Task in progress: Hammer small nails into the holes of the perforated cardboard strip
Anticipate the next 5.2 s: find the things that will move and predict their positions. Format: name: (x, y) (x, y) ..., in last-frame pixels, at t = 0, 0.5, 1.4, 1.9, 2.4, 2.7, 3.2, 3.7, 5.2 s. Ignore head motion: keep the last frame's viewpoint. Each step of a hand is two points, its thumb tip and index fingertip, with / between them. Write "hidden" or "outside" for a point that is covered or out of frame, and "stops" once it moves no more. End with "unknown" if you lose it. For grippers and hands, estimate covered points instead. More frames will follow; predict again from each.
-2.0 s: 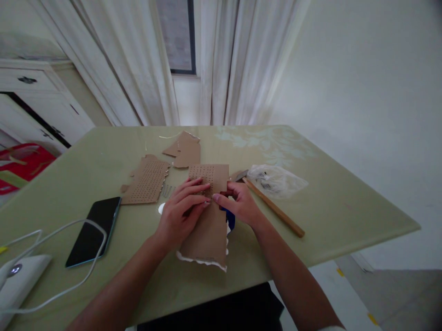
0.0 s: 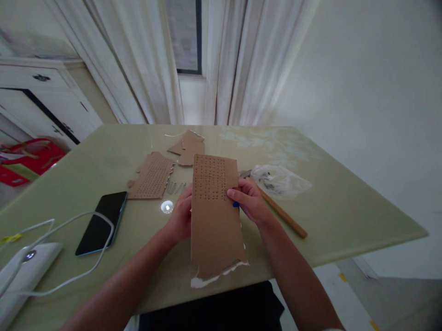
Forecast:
perforated cardboard strip with torn white edge: (216, 213) (210, 214) (212, 213) (213, 213) (219, 201) (225, 199) (220, 190) (229, 197) (220, 210)
left hand: (212, 210)/(213, 204) (208, 203)/(213, 202) (211, 199)/(215, 199) (202, 197)/(206, 198) (176, 170)/(180, 172) (182, 183)/(183, 180) (180, 185)/(180, 182) (181, 185)/(182, 182) (181, 177)/(182, 184)
right hand: (227, 193)/(221, 189) (220, 196)/(215, 192) (214, 197)/(217, 193) (214, 198)/(214, 192) (228, 184)/(226, 179) (228, 182)/(227, 175) (229, 179)/(226, 176) (230, 177)/(226, 176) (248, 175)/(251, 180)

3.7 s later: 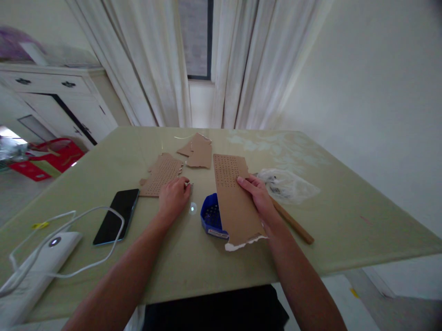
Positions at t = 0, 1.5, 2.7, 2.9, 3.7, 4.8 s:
perforated cardboard strip with torn white edge: (235, 198) (227, 210) stops
wooden-handled hammer: (277, 206) (273, 203) (277, 179) (299, 177) (317, 171) (319, 172)
left hand: (188, 185)/(190, 183) (189, 177)/(190, 184) (185, 188)/(184, 191) (186, 184)/(185, 186) (207, 192)/(206, 192) (209, 194)/(208, 196)
right hand: (237, 179)/(233, 178) (254, 178)/(257, 183) (277, 176)/(277, 172) (294, 173)/(287, 168) (326, 167)/(304, 169) (328, 169)/(307, 170)

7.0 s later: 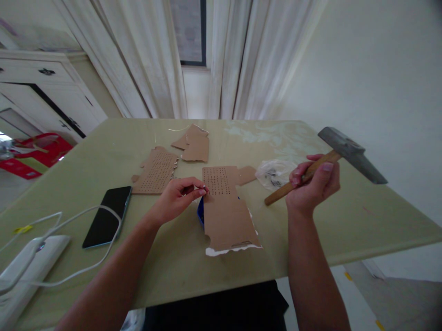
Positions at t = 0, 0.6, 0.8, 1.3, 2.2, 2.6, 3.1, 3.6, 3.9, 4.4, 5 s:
wooden-handled hammer: (323, 163) (303, 168) (295, 173) (267, 187) (252, 199) stops
small nail: (207, 191) (207, 191) (207, 190) (192, 173) (196, 181) stops
left hand: (207, 192)/(206, 193) (207, 191)/(208, 192) (208, 190)/(208, 191) (194, 172)/(195, 176) (201, 179)/(197, 185) stops
right hand: (332, 161)/(309, 163) (311, 164)/(294, 165) (303, 165)/(287, 167) (243, 166)/(255, 173) (235, 178)/(245, 182) (234, 178)/(245, 181) (235, 178)/(245, 181) (234, 178)/(245, 182) stops

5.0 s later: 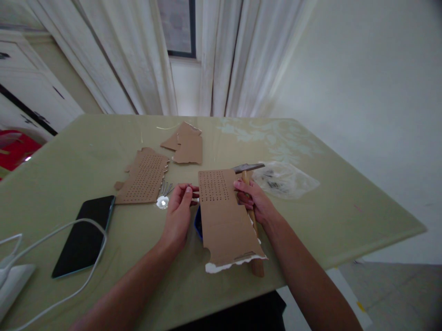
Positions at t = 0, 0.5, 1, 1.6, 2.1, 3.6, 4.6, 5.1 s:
perforated cardboard strip with torn white edge: (224, 216) (224, 216) (224, 216) (224, 215) (224, 215) (224, 216) (219, 227) (219, 227)
wooden-handled hammer: (250, 206) (250, 206) (250, 205) (250, 206) (250, 206) (250, 206) (277, 194) (229, 184)
small nail: (190, 187) (203, 194) (204, 194) (205, 195) stops
left hand: (193, 185)/(192, 191) (198, 193)/(200, 192) (201, 193)/(205, 195) (202, 193)/(207, 195) (203, 193)/(208, 195) (202, 194)/(206, 197) (204, 197)/(207, 200) (206, 197)/(209, 200)
right hand: (233, 182)/(241, 188) (233, 183)/(240, 188) (233, 182)/(240, 189) (233, 182)/(240, 189) (233, 182)/(240, 189) (233, 182)/(241, 190) (255, 172)/(252, 180) (215, 187)/(225, 204)

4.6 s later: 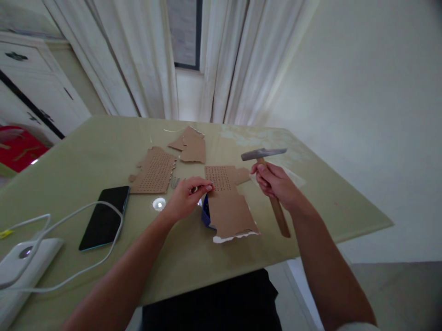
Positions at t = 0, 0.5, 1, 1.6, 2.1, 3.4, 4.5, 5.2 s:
wooden-handled hammer: (269, 183) (233, 172) (235, 171) (233, 166) (232, 167) (229, 176) (231, 172) (228, 179)
right hand: (253, 165)/(250, 174) (224, 173)/(230, 189) (225, 169)/(232, 185) (221, 166)/(228, 182) (221, 167)/(227, 183) (219, 176)/(226, 191) (223, 173)/(231, 189) (220, 181)/(229, 196)

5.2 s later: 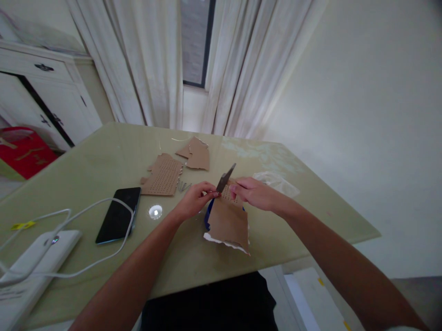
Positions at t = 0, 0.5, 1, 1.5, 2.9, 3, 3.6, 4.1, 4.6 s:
wooden-handled hammer: (233, 184) (237, 180) (231, 188) (238, 180) (279, 171) stops
small nail: hidden hidden hidden hidden hidden hidden (205, 181) (218, 192) (218, 193)
left hand: (218, 193)/(219, 196) (212, 192)/(221, 192) (209, 192)/(219, 191) (207, 190)/(217, 191) (185, 188)/(184, 190) (185, 188)/(184, 190) (204, 178)/(203, 179) (216, 189)/(216, 192) (216, 190)/(216, 193)
right hand: (226, 184)/(233, 199) (229, 181)/(233, 196) (226, 188)/(232, 202) (230, 179)/(235, 192) (282, 163)/(271, 173) stops

